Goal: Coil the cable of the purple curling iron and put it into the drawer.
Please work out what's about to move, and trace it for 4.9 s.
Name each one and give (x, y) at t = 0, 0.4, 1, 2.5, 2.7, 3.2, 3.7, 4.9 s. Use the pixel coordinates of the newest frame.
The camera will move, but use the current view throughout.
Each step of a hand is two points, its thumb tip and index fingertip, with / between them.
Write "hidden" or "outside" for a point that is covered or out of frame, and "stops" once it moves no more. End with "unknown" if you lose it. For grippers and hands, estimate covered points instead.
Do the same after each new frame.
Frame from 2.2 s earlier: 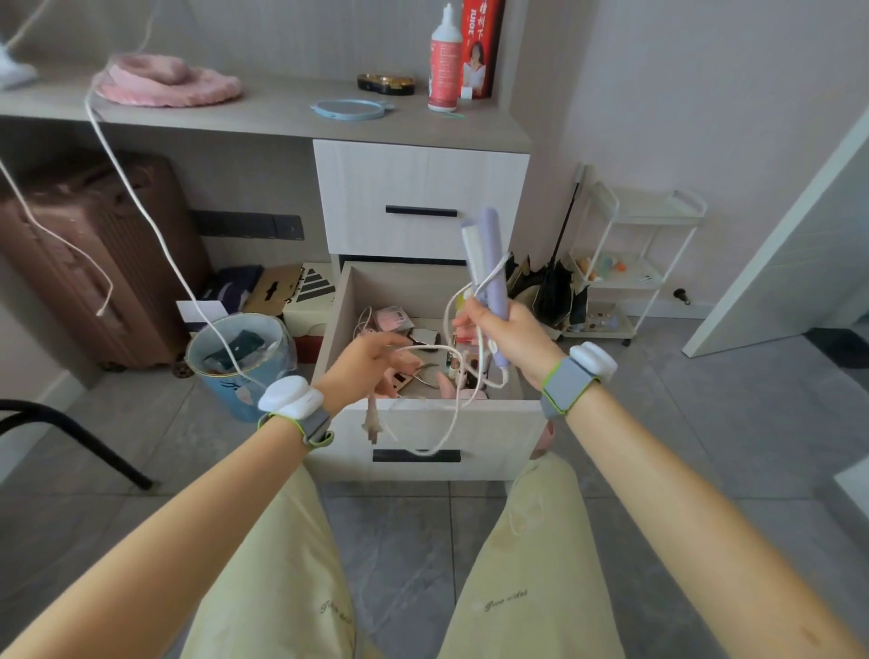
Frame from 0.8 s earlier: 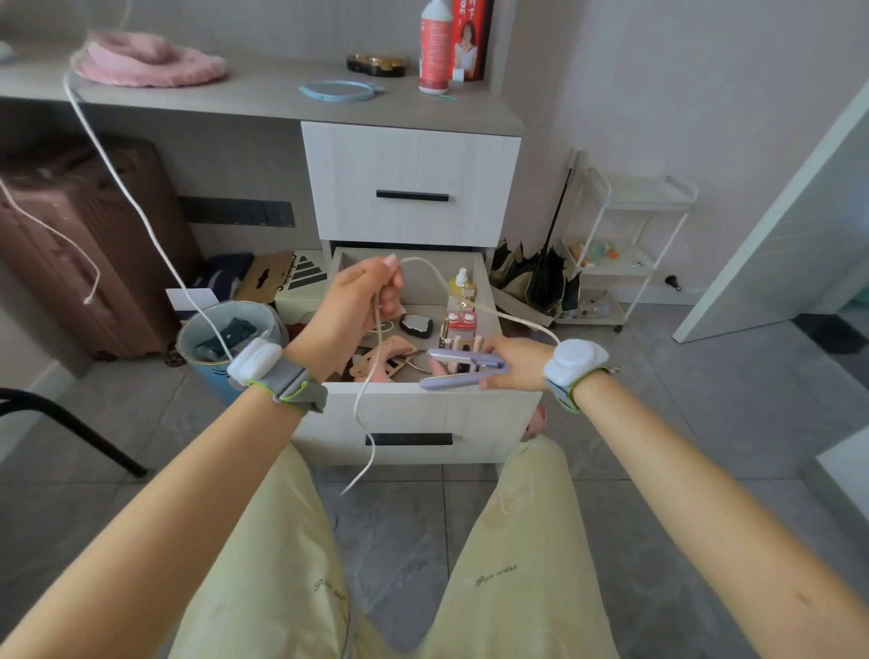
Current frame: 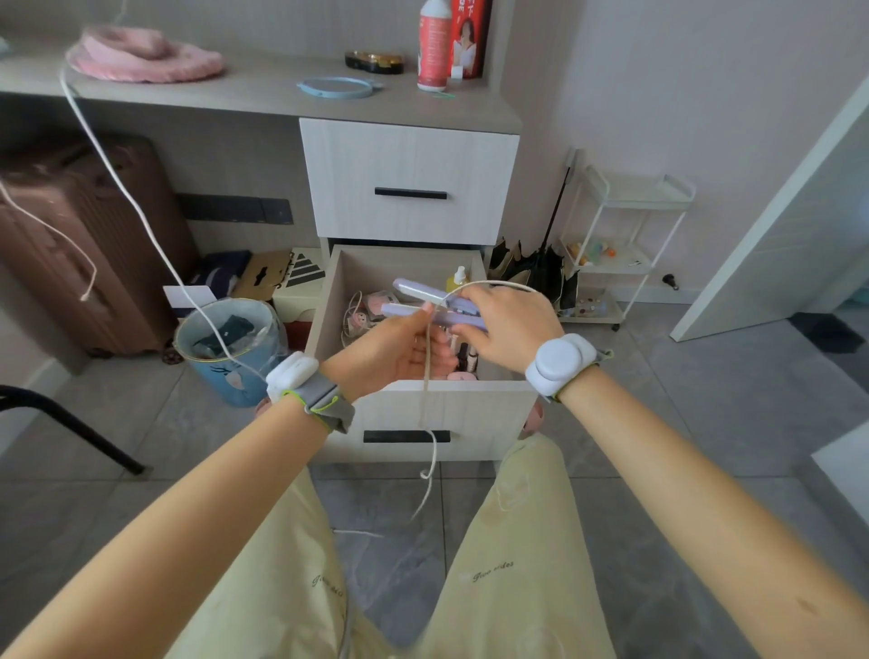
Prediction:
purple curling iron with white cable: (445, 306) (453, 313) (439, 327) (423, 334) (437, 307) (429, 293) (410, 414) (428, 368)
left hand: (434, 301)/(447, 342) (413, 296)/(408, 324) (371, 266)/(375, 292) (350, 287)/(357, 302) (360, 283)/(367, 302) (429, 363)/(431, 391) (414, 384)/(396, 402) (414, 374)/(428, 383)
right hand: (456, 314)/(461, 293) (468, 331)/(481, 309) (464, 332)/(475, 311) (436, 342)/(459, 332) (444, 314)/(467, 311) (440, 288)/(443, 306) (431, 393)/(447, 386) (489, 367)/(496, 374)

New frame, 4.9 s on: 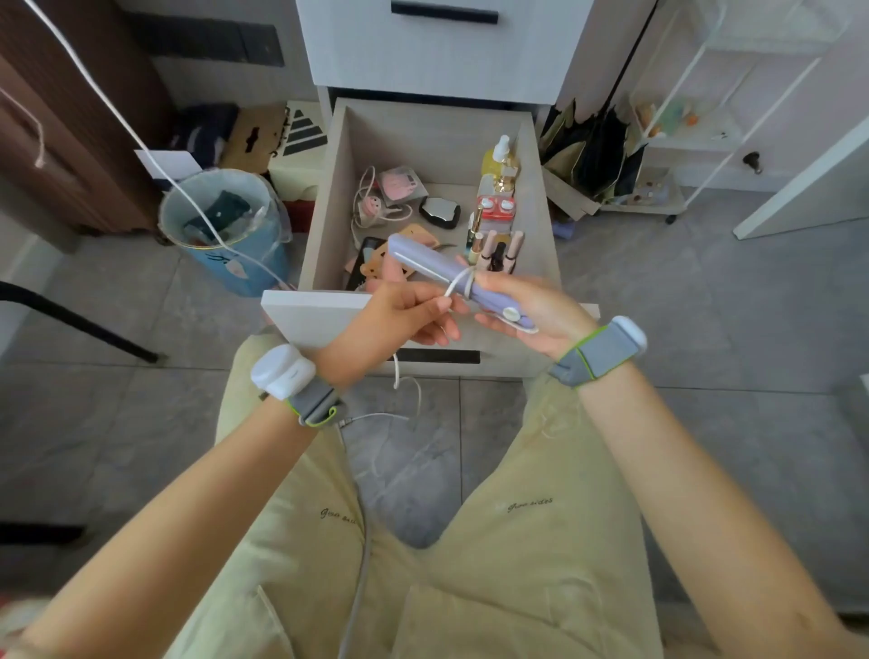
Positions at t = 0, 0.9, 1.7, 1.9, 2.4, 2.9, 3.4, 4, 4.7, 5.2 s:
purple curling iron with white cable: (462, 283) (446, 377) (468, 327) (472, 326) (474, 319) (469, 339) (467, 400) (485, 374) (473, 361) (454, 359)
left hand: (446, 297)/(464, 311) (450, 367)/(427, 377) (452, 307)/(451, 331) (452, 308)/(449, 329) (481, 353)/(493, 363) (483, 369)/(460, 400) (464, 341)/(430, 367) (474, 357)/(465, 381) (473, 362)/(449, 352) (447, 365)/(427, 373)
right hand: (542, 288)/(547, 294) (457, 365)/(459, 367) (462, 327)/(470, 320) (471, 322)/(475, 317) (499, 313)/(483, 322) (485, 326)/(476, 338) (490, 363)/(478, 362) (511, 349)/(492, 359) (479, 370)/(484, 369) (475, 357)/(486, 377)

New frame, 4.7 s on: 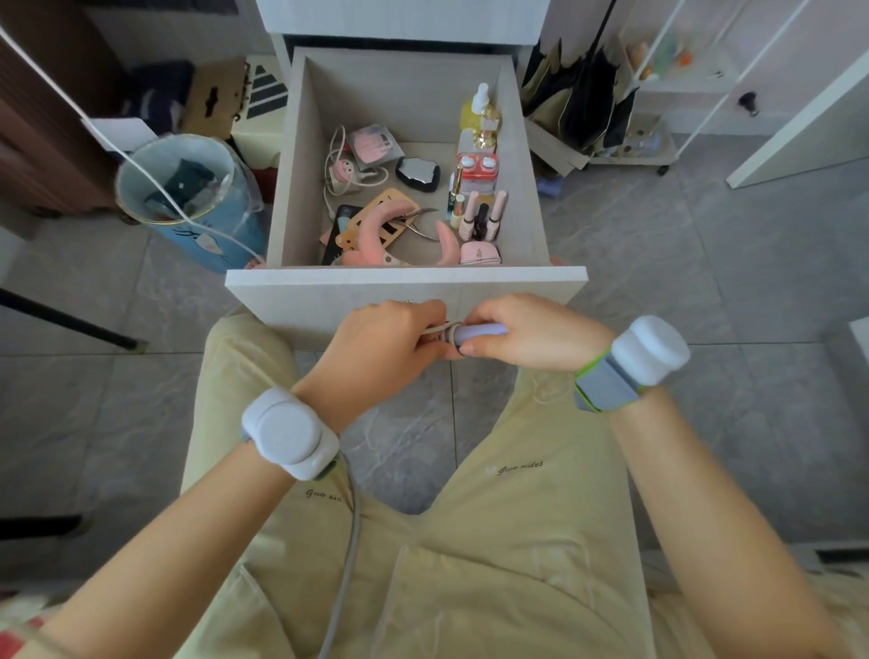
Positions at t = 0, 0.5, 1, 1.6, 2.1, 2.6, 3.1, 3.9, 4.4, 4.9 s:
purple curling iron with white cable: (454, 334) (434, 333) (426, 310) (430, 333) (445, 379) (454, 349) (436, 292) (442, 392) (449, 353) (446, 345)
left hand: (454, 336)/(428, 326) (426, 340)/(406, 350) (424, 339)/(414, 387) (440, 390)/(410, 408) (424, 353)/(404, 380) (423, 326)/(422, 364) (453, 331)/(465, 367) (430, 377)/(412, 390) (439, 338)/(432, 353) (431, 358)/(419, 333)
right hand: (460, 343)/(466, 341) (456, 329)/(470, 349) (445, 310)/(440, 336) (452, 305)/(464, 354) (456, 349)/(476, 376) (454, 321)/(481, 353) (472, 266)/(466, 293) (461, 347)/(477, 380) (460, 315)/(469, 349) (467, 311)/(477, 346)

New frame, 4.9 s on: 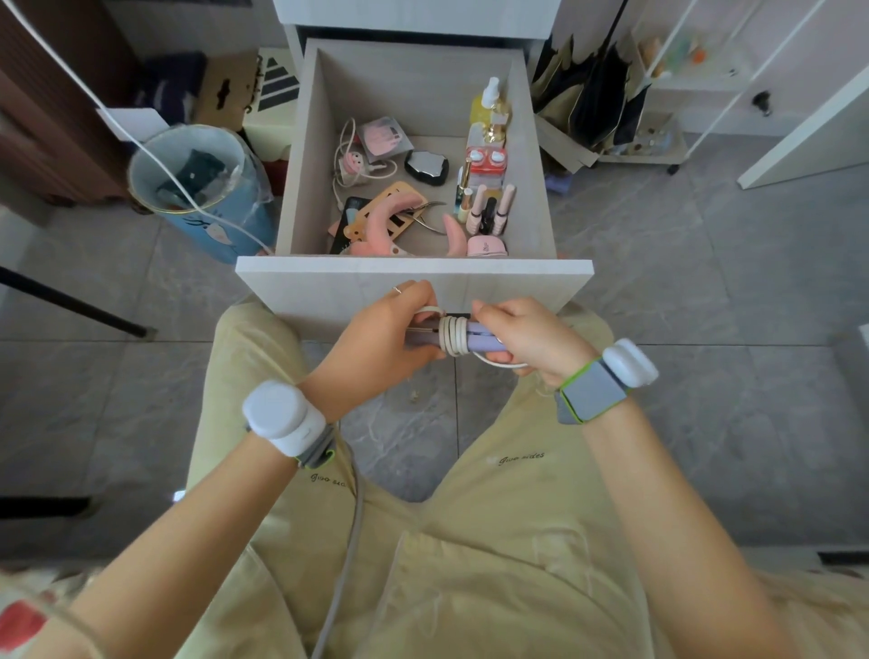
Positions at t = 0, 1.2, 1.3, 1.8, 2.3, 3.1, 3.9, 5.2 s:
purple curling iron with white cable: (451, 334) (445, 339) (441, 353) (435, 388) (453, 312) (450, 406) (454, 332) (449, 351)
left hand: (436, 347)/(425, 321) (455, 356)/(435, 377) (409, 369)/(416, 388) (427, 350)/(404, 351) (460, 345)/(456, 378) (448, 366)/(424, 380) (447, 338)/(450, 369) (421, 318)/(423, 337)
right hand: (473, 301)/(482, 335) (480, 318)/(472, 366) (472, 330)/(460, 368) (435, 367)/(490, 373) (487, 305)/(490, 330) (489, 370)/(492, 385) (501, 333)/(496, 339) (491, 333)/(488, 348)

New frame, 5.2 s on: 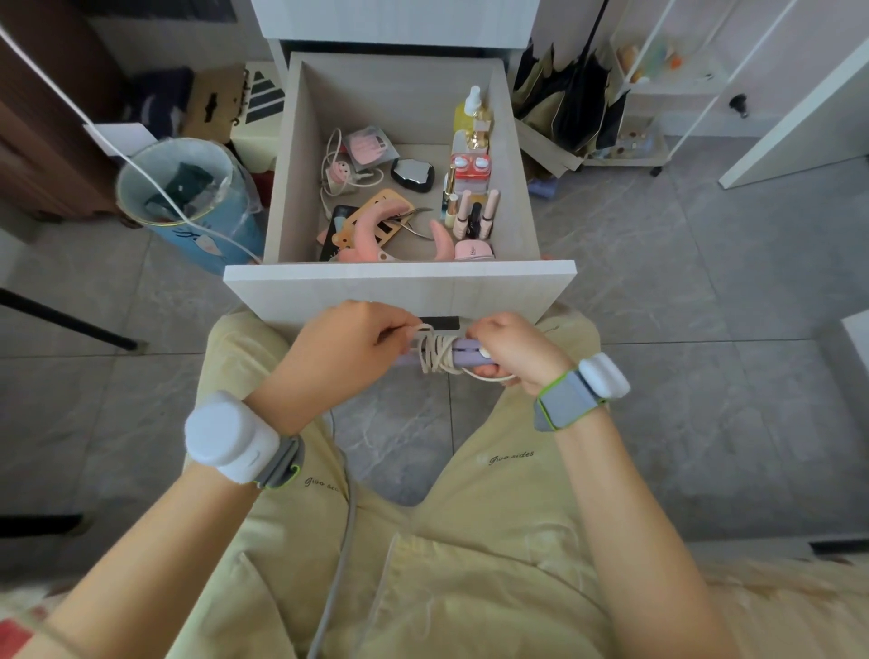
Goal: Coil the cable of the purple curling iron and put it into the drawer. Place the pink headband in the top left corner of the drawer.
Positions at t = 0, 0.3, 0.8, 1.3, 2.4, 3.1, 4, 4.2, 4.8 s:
purple curling iron with white cable: (436, 352) (437, 336) (421, 285) (400, 186) (315, 113) (312, 119) (381, 237) (378, 260) (380, 273)
pink plush headband: (399, 234) (399, 234) (399, 234) (399, 234) (390, 225) (394, 189) stops
orange striped bear-shaped comb: (373, 221) (373, 221) (373, 221) hidden (381, 198) (392, 179) stops
small blue round hairbrush: hidden hidden hidden hidden (337, 264) (334, 225) (333, 211) stops
left hand: (407, 321)/(410, 339) (413, 336)/(425, 314) (409, 306)/(396, 248) (384, 224)/(398, 160) (321, 133)/(288, 107) (316, 139)/(287, 110) (368, 256)/(373, 223) (364, 281)/(387, 247) (372, 278)/(371, 266)
right hand: (478, 333)/(474, 348) (481, 325)/(476, 340) (462, 290)/(455, 296) (431, 161)/(441, 179) (356, 269)/(328, 262) (345, 216)/(326, 210) (419, 205)/(401, 213) (395, 258)/(391, 254) (399, 270)/(400, 270)

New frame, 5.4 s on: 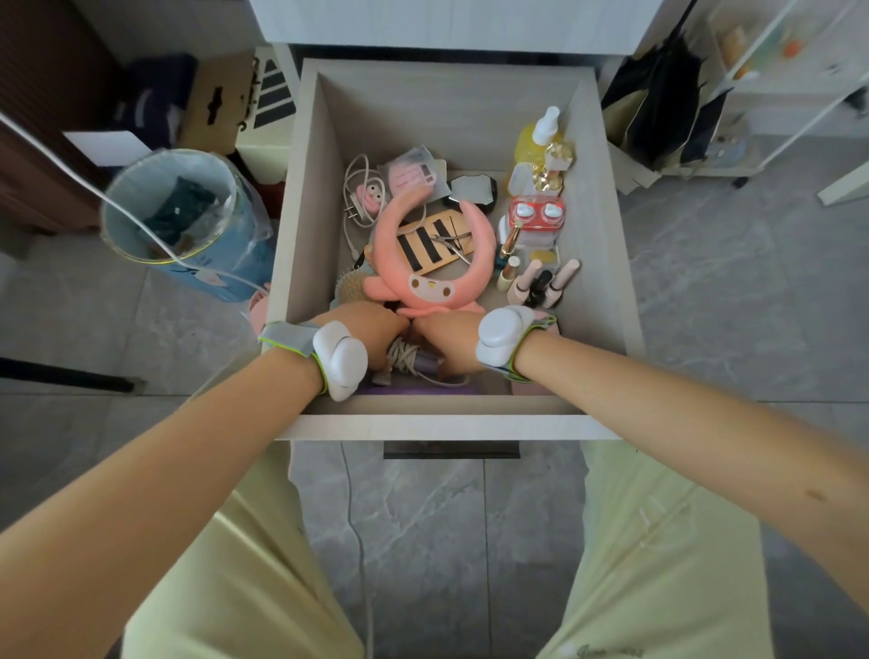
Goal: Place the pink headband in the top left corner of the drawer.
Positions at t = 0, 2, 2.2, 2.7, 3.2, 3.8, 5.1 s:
pink plush headband: (430, 258) (430, 258) (430, 258) (430, 258) (429, 257) (429, 257) (348, 116)
left hand: (392, 357)/(400, 340) (372, 366)/(369, 356) (368, 366)/(367, 359) (370, 364)/(364, 357) (376, 346)/(362, 346) (402, 316)/(378, 324) (331, 120)/(293, 90)
right hand: (432, 361)/(418, 332) (422, 356)/(422, 346) (422, 348)/(428, 347) (414, 334)/(405, 321) (416, 296)/(426, 291) (431, 318)/(419, 273) unknown

